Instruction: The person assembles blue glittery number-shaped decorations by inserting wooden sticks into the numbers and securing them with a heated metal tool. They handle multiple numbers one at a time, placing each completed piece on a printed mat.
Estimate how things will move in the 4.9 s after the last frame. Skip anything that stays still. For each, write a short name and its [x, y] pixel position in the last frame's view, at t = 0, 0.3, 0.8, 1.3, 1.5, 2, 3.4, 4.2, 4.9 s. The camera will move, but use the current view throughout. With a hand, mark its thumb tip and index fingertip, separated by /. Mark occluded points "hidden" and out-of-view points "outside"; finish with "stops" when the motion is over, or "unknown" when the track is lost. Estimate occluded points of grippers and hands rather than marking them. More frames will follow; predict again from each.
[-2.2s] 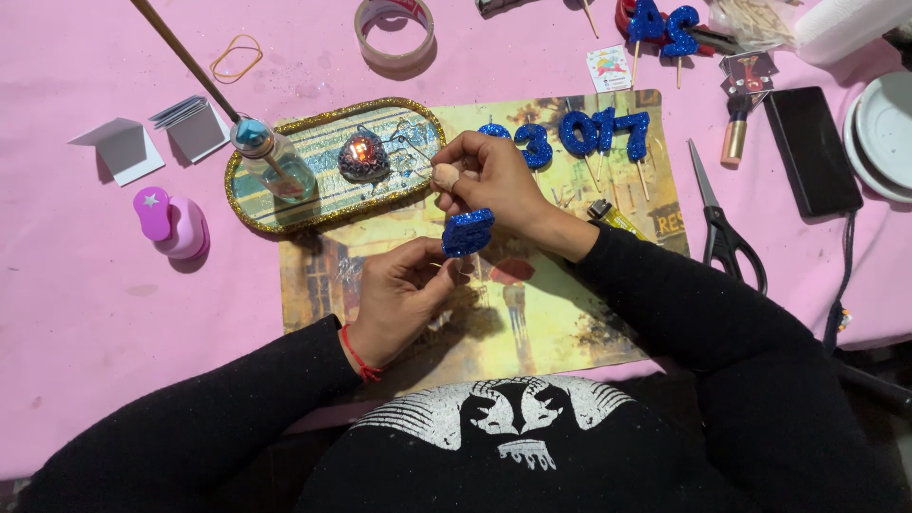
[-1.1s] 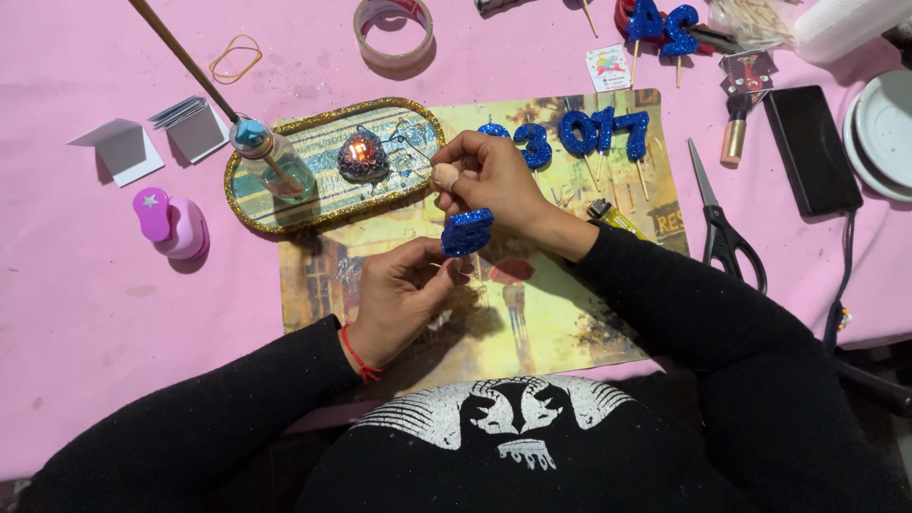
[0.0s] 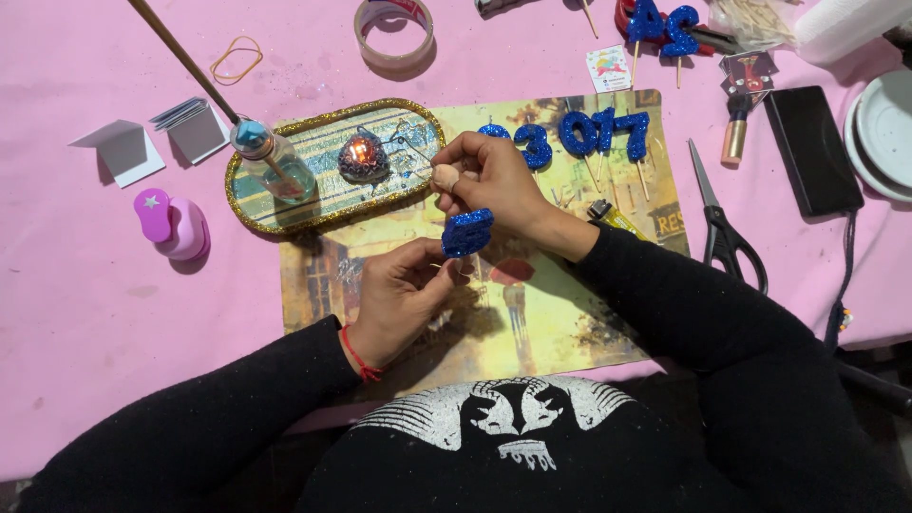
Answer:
blue glitter number 5: [467, 232] [467, 233] [467, 232] [467, 233] [467, 233] [467, 233] [471, 265] stops
metal safety pin: [419, 151] [419, 151] [418, 151] [420, 148] [418, 151] [422, 147] [559, 242] [544, 236] [542, 237]
right hand: [433, 171]/[433, 164] [434, 171]/[434, 164] [434, 171]/[434, 164] [435, 172]/[435, 162] [434, 172]/[434, 164] [435, 167]/[435, 159] [622, 224]/[605, 220] [602, 220]/[586, 212] [608, 212]/[584, 215]

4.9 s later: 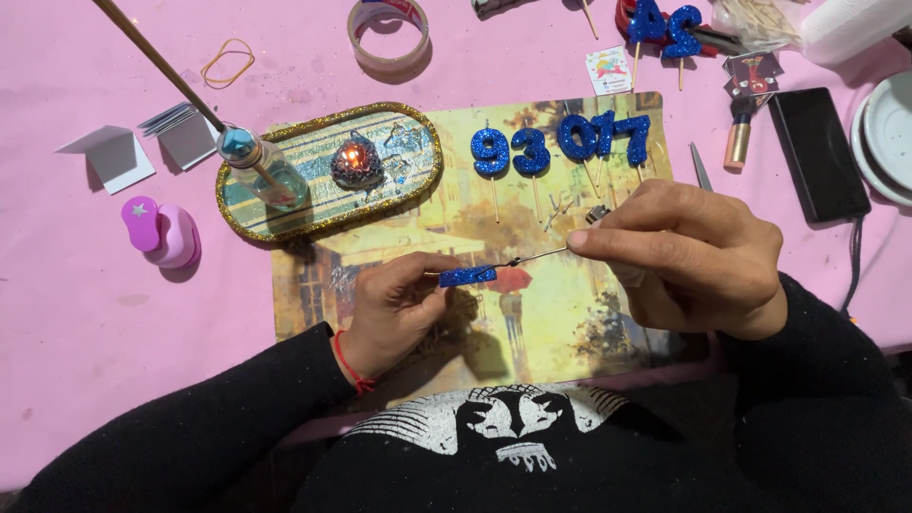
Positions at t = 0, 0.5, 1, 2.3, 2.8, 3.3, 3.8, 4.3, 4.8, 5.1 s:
right hand: [605, 232]/[580, 235] [611, 239]/[575, 240] [616, 244]/[573, 244] [621, 254]/[573, 247] [615, 255]/[568, 247] [613, 250]/[574, 241] [616, 260]/[567, 246] [610, 250]/[575, 242] [612, 249]/[576, 241] [593, 253]/[569, 240]

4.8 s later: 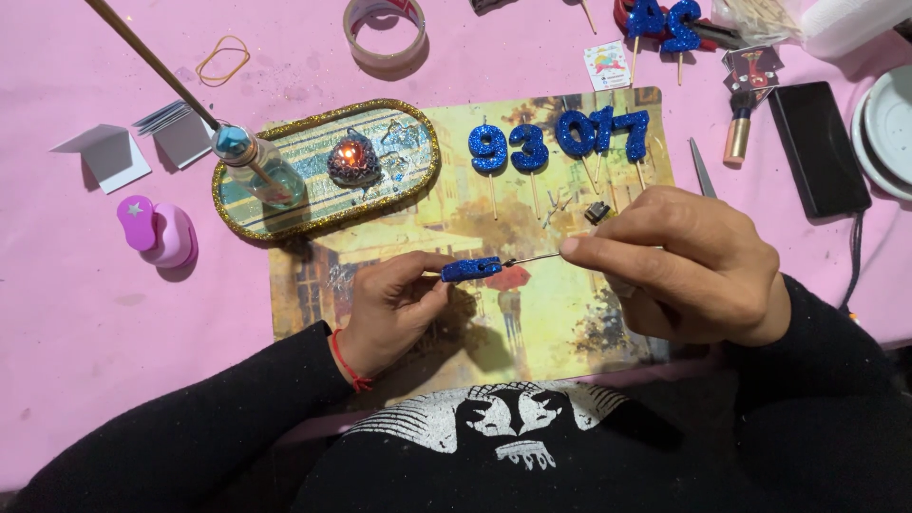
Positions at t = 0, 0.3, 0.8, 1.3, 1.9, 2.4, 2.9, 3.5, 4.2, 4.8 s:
blue glitter number 5: [470, 268] [465, 264] [468, 266] [469, 266] [470, 267] [469, 265] [468, 265] [480, 291] [488, 297] [482, 289]
metal safety pin: [532, 259] [528, 254] [525, 270] [527, 281] [535, 266] [530, 266] [531, 271] [497, 173] [432, 194] [447, 206]
left hand: [444, 280]/[451, 267] [441, 277]/[450, 261] [441, 279]/[453, 262] [442, 278]/[451, 262] [440, 280]/[451, 264] [441, 278]/[451, 261] [438, 279]/[451, 263] [455, 294]/[462, 280] stops
right hand: [610, 246]/[574, 238] [591, 250]/[566, 237] [589, 368]/[563, 260] [589, 302]/[562, 270] [603, 274]/[577, 252] [597, 273]/[569, 254] [600, 281]/[570, 258] [518, 167]/[508, 162] [451, 209]/[447, 212] [492, 199]/[489, 191]

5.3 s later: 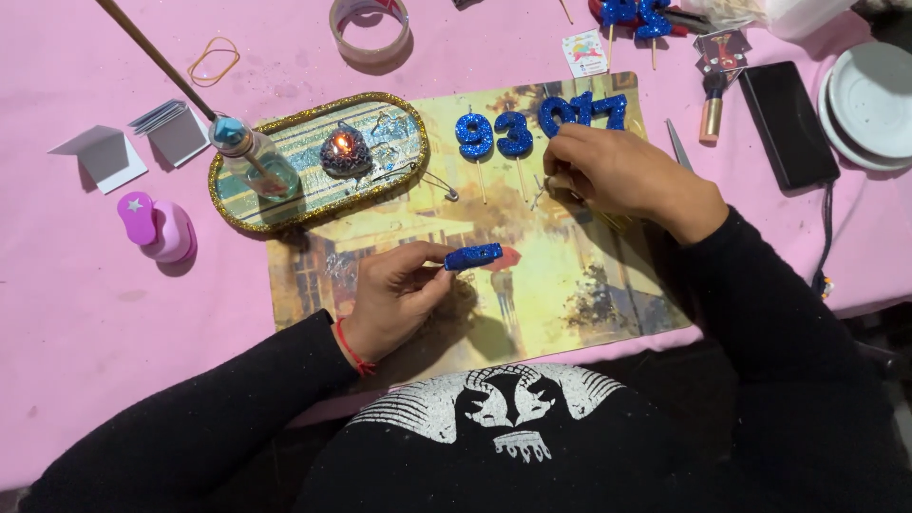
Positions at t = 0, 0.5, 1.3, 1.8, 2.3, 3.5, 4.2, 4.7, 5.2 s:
blue glitter number 5: [473, 256] [468, 251] [470, 250] [470, 250] [470, 251] [499, 212] [672, 52] [637, 44] [652, 118]
blue glitter number 7: [613, 111] [613, 111] [613, 111] [613, 111] [613, 111] [613, 111] [613, 111] [596, 111] [592, 110]
left hand: [445, 266]/[455, 255] [443, 264]/[451, 253] [450, 268]/[456, 259] [450, 268]/[456, 259] [449, 269]/[457, 260] [488, 287]/[482, 229] [487, 299]/[488, 277] stops
right hand: [571, 179]/[556, 169] [576, 174]/[563, 172] [515, 241]/[506, 222] [519, 252]/[502, 237] [514, 255]/[488, 230] [470, 260]/[475, 246] [636, 117]/[640, 119] [606, 112]/[612, 112] [646, 180]/[651, 180]

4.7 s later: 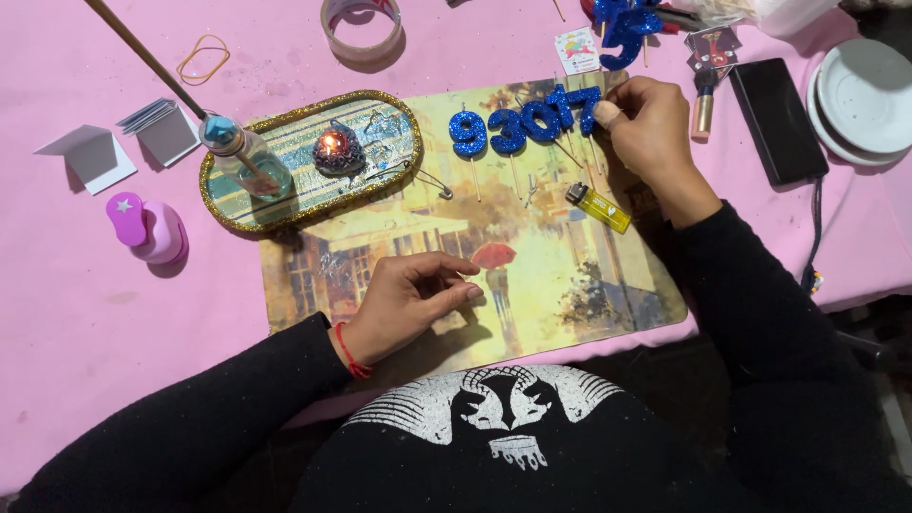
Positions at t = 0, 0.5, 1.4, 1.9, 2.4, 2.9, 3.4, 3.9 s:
blue glitter number 5: [624, 40] [640, 114] [602, 114] stops
blue glitter number 8: hidden hidden hidden hidden hidden [450, 200] [447, 219] [434, 201]
left hand: [477, 295]/[479, 276] [479, 295]/[480, 276] [482, 295]/[482, 276] [479, 290]/[480, 268] [470, 276]/[474, 258] [445, 252]/[449, 229] [446, 256]/[451, 232] [442, 248]/[445, 231]
right hand: [596, 109]/[602, 109] [636, 177]/[642, 176] [655, 4]/[657, 9] unknown

